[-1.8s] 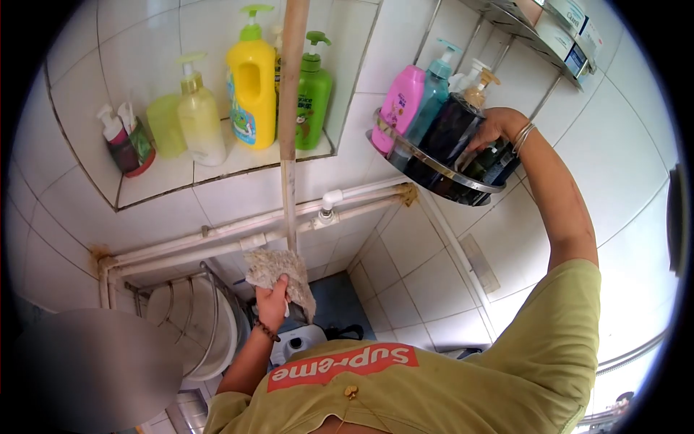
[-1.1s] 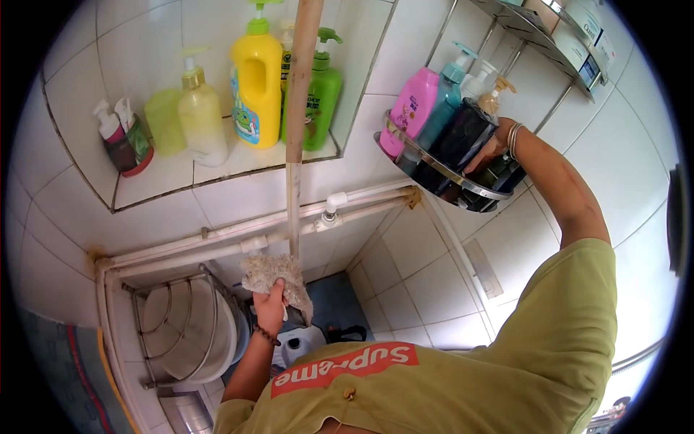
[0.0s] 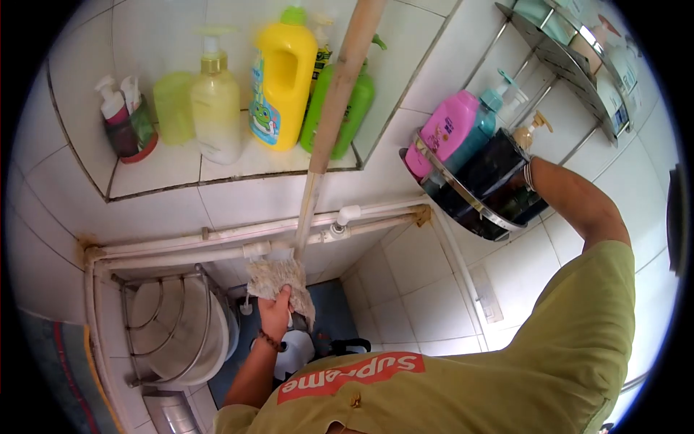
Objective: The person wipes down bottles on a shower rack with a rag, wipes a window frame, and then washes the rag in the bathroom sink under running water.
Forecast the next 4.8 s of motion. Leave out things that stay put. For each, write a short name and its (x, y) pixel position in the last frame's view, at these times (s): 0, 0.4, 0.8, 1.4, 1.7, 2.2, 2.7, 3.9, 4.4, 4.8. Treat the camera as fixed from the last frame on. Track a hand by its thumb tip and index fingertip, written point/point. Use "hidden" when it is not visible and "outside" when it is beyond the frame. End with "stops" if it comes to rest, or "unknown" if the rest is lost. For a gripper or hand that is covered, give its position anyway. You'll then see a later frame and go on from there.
gray-beige rag: (280, 282) (277, 283) (281, 282) (291, 292) (294, 295) stops
small beige tube: hidden hidden (518, 175) (534, 169) (526, 197) (508, 208) (539, 197) (509, 189) (499, 202) (509, 174)
left hand: (286, 284)/(283, 279) (284, 286)/(284, 281) (286, 284)/(285, 280) (295, 293)/(294, 288) (297, 296)/(296, 292) stops
right hand: (489, 189)/(488, 196) (489, 184)/(488, 190) (515, 163)/(514, 163) (561, 158)/(559, 152) (552, 190)/(549, 182) (533, 233)/(533, 219) (543, 205)/(541, 187) (528, 186)/(532, 172) (518, 195)/(523, 183) (530, 163)/(538, 159)

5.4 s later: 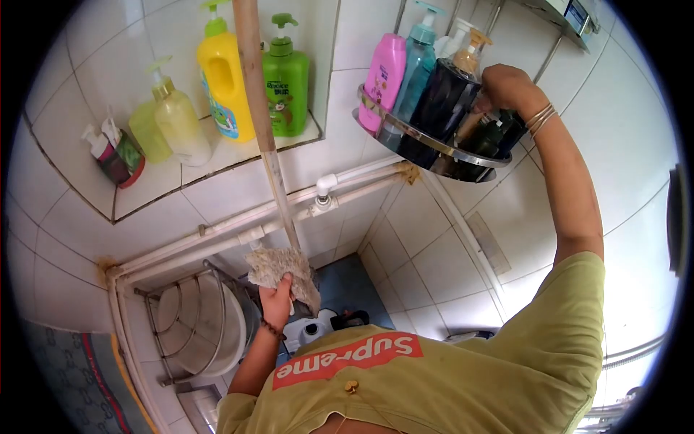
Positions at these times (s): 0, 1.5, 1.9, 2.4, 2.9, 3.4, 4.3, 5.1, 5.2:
gray-beige rag: (283, 271) (370, 255) (497, 187) (469, 174) (466, 184) (470, 179) (524, 216) (491, 259) (489, 261)
large gray conditioner tube: hidden hidden (338, 288) (328, 292) (332, 291) (334, 293) (339, 261) (413, 161) (410, 152)
left hand: (288, 272)/(284, 266) (377, 269)/(384, 249) (344, 259)/(356, 243) (323, 262)/(336, 252) (329, 257)/(337, 250) (325, 259)/(338, 255) (353, 220)/(361, 199) (469, 89)/(462, 77) (468, 76)/(465, 69)
right hand: (485, 107)/(496, 94) (396, 268)/(383, 226) (535, 149)/(539, 114) (480, 106)/(487, 101) (468, 138)/(467, 133) (489, 140)/(479, 133) (551, 162)/(529, 156) (518, 237)/(500, 229) (516, 239)/(498, 232)

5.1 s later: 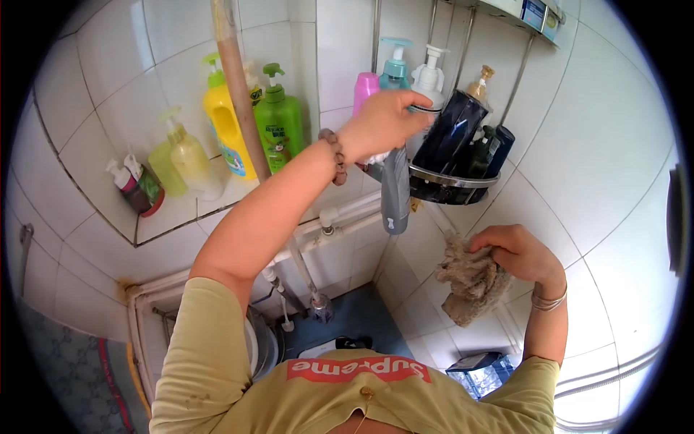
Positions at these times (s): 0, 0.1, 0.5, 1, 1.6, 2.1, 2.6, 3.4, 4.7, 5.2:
gray-beige rag: (472, 278) (470, 280) (462, 286) (470, 289) (452, 281) (436, 228) (406, 243) (375, 257) (327, 270) (291, 311)
large gray conditioner tube: (395, 190) (389, 183) (404, 84) (410, 100) (425, 126) stops
crumpled white tissue: (374, 158) (372, 148) (382, 31) (416, 50) (401, 94) (282, 315) (271, 334) (265, 342) (250, 342) (203, 348)
left hand: (432, 117)/(429, 106) (427, 105)/(428, 97) outside (421, 6)/(419, 22) (399, 65)/(396, 65) (277, 295)/(277, 295) (261, 314)/(262, 316) (254, 324)/(256, 325) (236, 328)/(238, 326) (196, 350)/(189, 337)
right hand: (500, 254)/(480, 248) (498, 257)/(478, 251) (490, 262)/(471, 256) (496, 268)/(477, 261) (479, 263)/(459, 254) (462, 208)/(452, 191) (434, 209)/(423, 192) (399, 226)/(378, 209) (319, 215)/(314, 222) (276, 261)/(278, 271)

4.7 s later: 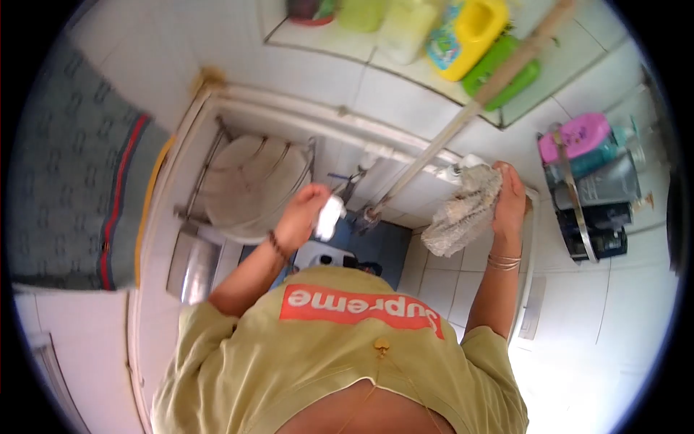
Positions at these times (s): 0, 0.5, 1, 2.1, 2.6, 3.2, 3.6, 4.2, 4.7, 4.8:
gray-beige rag: (464, 212) (398, 218) (353, 198) (321, 204) (299, 210) (289, 219) (286, 224) (285, 226) (285, 215) (281, 212)
crumpled white tissue: (329, 217) (271, 191) (231, 238) (214, 270) (229, 280) (218, 304) hidden hidden hidden hidden
left hand: (325, 194)/(328, 192) (262, 187)/(261, 169) (226, 234)/(227, 228) (207, 281)/(206, 279) (224, 287)/(221, 285) (206, 308)/(201, 302) (172, 285)/(171, 278) (177, 282)/(179, 279) (229, 315)/(231, 315) (231, 302)/(232, 297)
right hand: (499, 166)/(488, 166) (429, 166)/(420, 175) (366, 145)/(363, 156) (319, 155)/(322, 166) (280, 162)/(286, 171) (266, 174)/(274, 181) (264, 177)/(271, 184) (273, 178)/(278, 186) (285, 167)/(286, 172) (283, 164)/(283, 168)

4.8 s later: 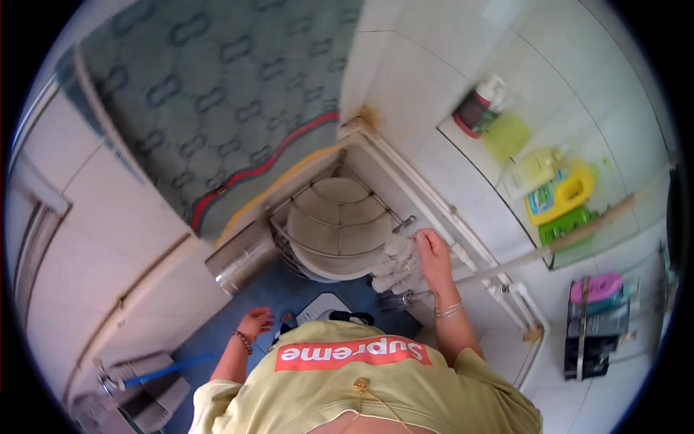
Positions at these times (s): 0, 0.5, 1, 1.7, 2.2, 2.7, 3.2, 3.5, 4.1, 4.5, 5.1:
gray-beige rag: (397, 267) (392, 274) (442, 283) (437, 293) (390, 345) outside hidden hidden hidden hidden hidden
left hand: (268, 311)/(269, 307) (373, 249)/(385, 246) (436, 274)/(445, 254) (374, 315)/(374, 306) (288, 402)/(287, 385) outside outside outside/(126, 432) outside/(126, 432) outside outside
right hand: (420, 233)/(416, 235) (417, 270)/(417, 256) (447, 285)/(449, 263) (449, 282)/(438, 278) (391, 339)/(375, 320) outside/(124, 419) unknown

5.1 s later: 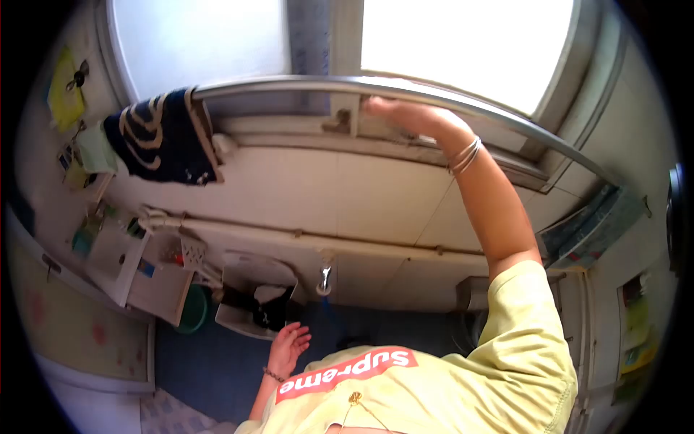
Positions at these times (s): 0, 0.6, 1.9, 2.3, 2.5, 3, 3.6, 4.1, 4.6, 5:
gray-beige rag: (408, 129) (552, 99) (447, 93) (522, 144) (511, 139) (416, 116) (366, 96) (511, 149) (422, 136) (399, 72)
sliding frosted window pane: (464, 46) outside (387, 29) (382, 36) (382, 36) (370, 32) (312, 39) stops
left hand: (295, 329)/(298, 322) (299, 314)/(302, 309) (317, 295)/(320, 294) (315, 298)/(318, 296) (315, 298)/(318, 296) (307, 313)/(309, 310) (304, 320)/(306, 317) (302, 318)/(305, 316) (277, 332)/(280, 329) (246, 361)/(248, 358)
right hand: (375, 102)/(369, 102) (545, 109)/(559, 99) (463, 98)/(464, 72) (533, 139)/(529, 130) (511, 132)/(510, 127) (428, 110)/(420, 90) (378, 104)/(374, 92) (541, 156)/(529, 138) (448, 117)/(434, 91) (421, 47)/(407, 48)

